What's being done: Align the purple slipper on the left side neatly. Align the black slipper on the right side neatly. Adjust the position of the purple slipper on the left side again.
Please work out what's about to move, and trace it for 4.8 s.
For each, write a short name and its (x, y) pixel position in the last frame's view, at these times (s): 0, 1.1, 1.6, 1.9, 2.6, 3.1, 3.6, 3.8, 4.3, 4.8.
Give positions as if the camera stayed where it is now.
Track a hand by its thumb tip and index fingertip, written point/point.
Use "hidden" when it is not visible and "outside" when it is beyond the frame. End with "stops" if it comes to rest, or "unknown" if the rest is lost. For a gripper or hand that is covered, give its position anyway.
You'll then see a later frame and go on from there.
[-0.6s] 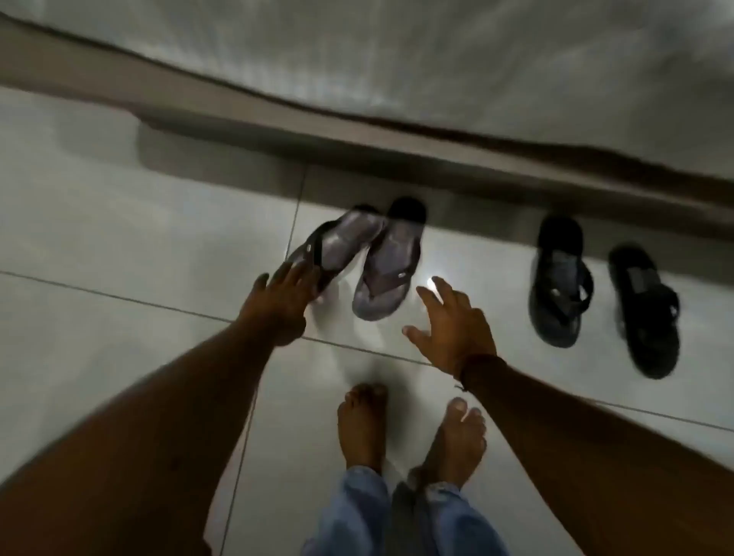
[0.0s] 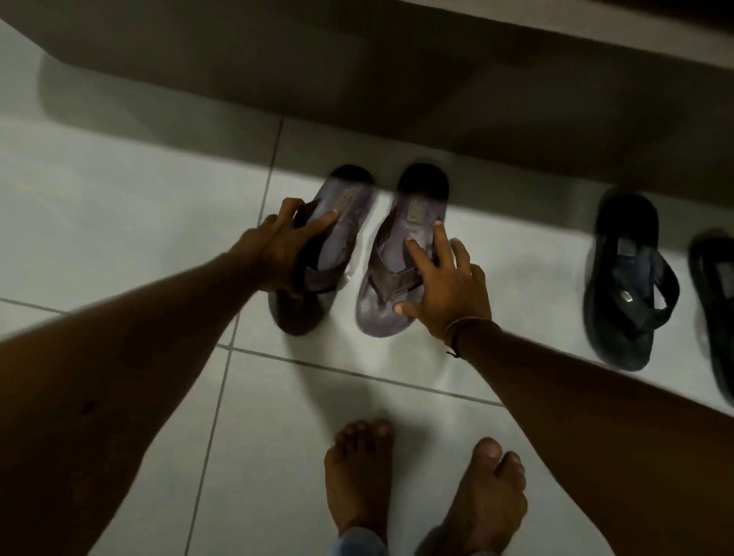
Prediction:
purple slipper: (323, 246) (353, 240) (353, 240) (353, 240) (353, 240) (354, 241) (355, 263) (353, 274) (351, 278) (353, 268)
purple slipper: (403, 249) (422, 251) (422, 251) (422, 251) (422, 251) (414, 250) (411, 270) (409, 283) (408, 286) (411, 277)
black slipper: (625, 281) (625, 281) (636, 281) (639, 277) (633, 277) stops
black slipper: (717, 312) (717, 312) (704, 305) (686, 298) (700, 289) stops
left hand: (315, 301)/(335, 211) (632, 345)/(614, 236) (641, 342)/(657, 244) (635, 334)/(670, 238) (609, 380)/(626, 251) (329, 321)/(333, 204) (331, 323)/(340, 232) (328, 336)/(337, 247) (326, 343)/(335, 234) (537, 355)/(552, 242)
right hand: (393, 303)/(414, 237) (731, 404)/outside (733, 349)/outside (706, 339)/outside (656, 379)/(719, 293) (415, 325)/(430, 232) (416, 335)/(425, 248) (412, 347)/(422, 260) (414, 357)/(427, 258) (639, 374)/(711, 293)

